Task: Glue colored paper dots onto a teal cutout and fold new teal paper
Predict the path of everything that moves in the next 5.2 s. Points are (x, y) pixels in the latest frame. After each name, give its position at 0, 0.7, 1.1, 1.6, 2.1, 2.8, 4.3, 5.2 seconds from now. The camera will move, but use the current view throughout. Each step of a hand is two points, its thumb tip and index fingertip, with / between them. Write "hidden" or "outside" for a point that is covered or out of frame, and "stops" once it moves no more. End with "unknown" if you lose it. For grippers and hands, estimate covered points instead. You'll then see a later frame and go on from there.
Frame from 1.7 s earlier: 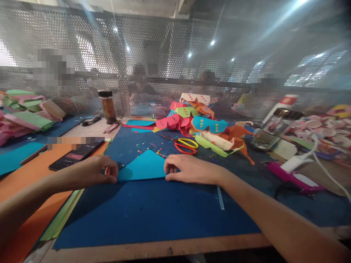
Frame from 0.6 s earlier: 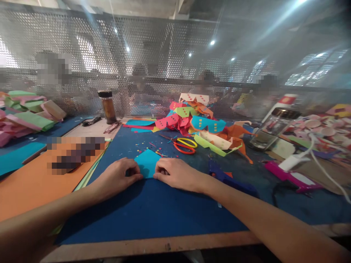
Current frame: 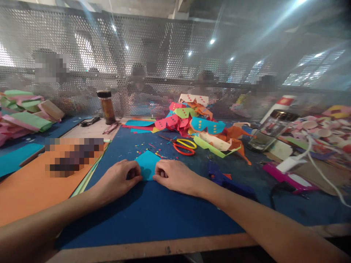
left hand: (140, 176)/(138, 177) (138, 174)/(137, 178) (138, 175)/(136, 179) (139, 176)/(136, 179) (138, 175)/(135, 178) (135, 176)/(132, 177) (126, 180)/(121, 180) (118, 180)/(114, 181)
right hand: (156, 177)/(160, 178) (156, 177)/(161, 177) (156, 176)/(160, 177) (157, 176)/(160, 177) (157, 176)/(160, 177) (159, 177)/(164, 177) (172, 179)/(177, 177) (180, 179)/(184, 177)

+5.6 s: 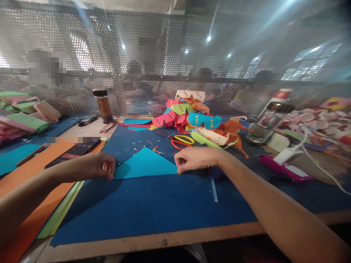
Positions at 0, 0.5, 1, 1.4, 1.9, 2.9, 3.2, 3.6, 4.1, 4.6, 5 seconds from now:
left hand: (112, 177)/(109, 178) (108, 175)/(106, 178) (108, 175)/(105, 177) (105, 176)/(103, 178) (104, 178)/(102, 178) (132, 173)/(128, 175) (131, 172)/(128, 174) (131, 172)/(139, 177) (128, 173)/(142, 178) (137, 173)/(140, 177) (142, 171)/(144, 173)
right hand: (179, 173)/(183, 170) (181, 173)/(185, 169) (185, 174)/(185, 169) (185, 173)/(186, 169) (174, 173)/(174, 165) (152, 172)/(157, 173) (153, 173)/(157, 172) (152, 172)/(146, 174) (151, 175)/(147, 177) (152, 173)/(150, 173) (151, 174)/(151, 172)

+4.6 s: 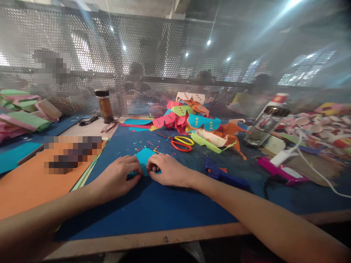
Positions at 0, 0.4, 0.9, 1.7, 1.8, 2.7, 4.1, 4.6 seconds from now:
left hand: (138, 172)/(141, 177) (144, 171)/(146, 172) (141, 173)/(144, 173) (128, 174)/(134, 176) (127, 175)/(132, 177) (104, 176)/(119, 175) (140, 172)/(142, 177) (141, 174)/(143, 176)
right hand: (153, 173)/(151, 172) (152, 174)/(152, 172) (160, 174)/(158, 174) (176, 172)/(167, 173) (177, 172)/(169, 173) (186, 172)/(180, 172) (160, 174)/(162, 173) (157, 171)/(160, 172)

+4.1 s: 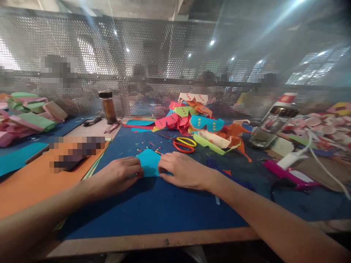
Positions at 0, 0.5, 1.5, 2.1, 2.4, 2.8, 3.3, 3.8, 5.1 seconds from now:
left hand: (141, 173)/(143, 178) (142, 175)/(144, 177) (141, 173)/(143, 177) (136, 173)/(138, 177) (134, 172)/(137, 176) (134, 170)/(135, 174) (133, 170)/(132, 174) (127, 171)/(124, 175) (122, 173)/(116, 172)
right hand: (162, 175)/(163, 174) (158, 172)/(161, 173) (156, 175)/(159, 174) (157, 174)/(159, 175) (157, 174)/(159, 174) (161, 172)/(162, 173) (164, 171)/(165, 173) (167, 171)/(169, 172) (171, 173)/(175, 170)

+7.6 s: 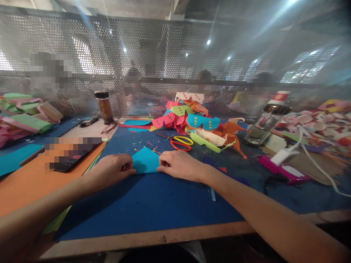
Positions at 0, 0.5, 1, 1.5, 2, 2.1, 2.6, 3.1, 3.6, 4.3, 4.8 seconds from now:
left hand: (135, 169)/(128, 171) (134, 169)/(136, 173) (133, 170)/(143, 172) (133, 171)/(143, 173) (132, 173)/(145, 175) (132, 173)/(144, 175) (137, 172)/(140, 175) (144, 169)/(140, 172) (140, 170)/(140, 172) (135, 171)/(138, 172) (132, 172)/(134, 172)
right hand: (158, 170)/(165, 170) (158, 169)/(157, 171) (154, 171)/(154, 171) (155, 172)/(153, 172) (154, 173)/(148, 173) (155, 173)/(149, 174) (152, 170)/(152, 172) (150, 171)/(150, 170) (153, 171)/(152, 171) (159, 171)/(153, 171) (163, 171)/(158, 171)

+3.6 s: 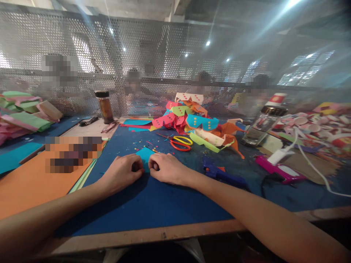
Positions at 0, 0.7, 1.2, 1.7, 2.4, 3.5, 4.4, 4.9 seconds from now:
left hand: (141, 169)/(141, 171) (136, 170)/(139, 171) (132, 171)/(134, 171) (129, 171)/(131, 171) (124, 172)/(126, 172) (112, 173)/(115, 173) (111, 170)/(116, 174) (134, 170)/(133, 172)
right hand: (153, 170)/(152, 170) (159, 170)/(154, 169) (163, 169)/(158, 170) (168, 169)/(161, 170) (176, 167)/(169, 169) (185, 168)/(176, 169) (161, 171)/(163, 170) (159, 167)/(161, 169)

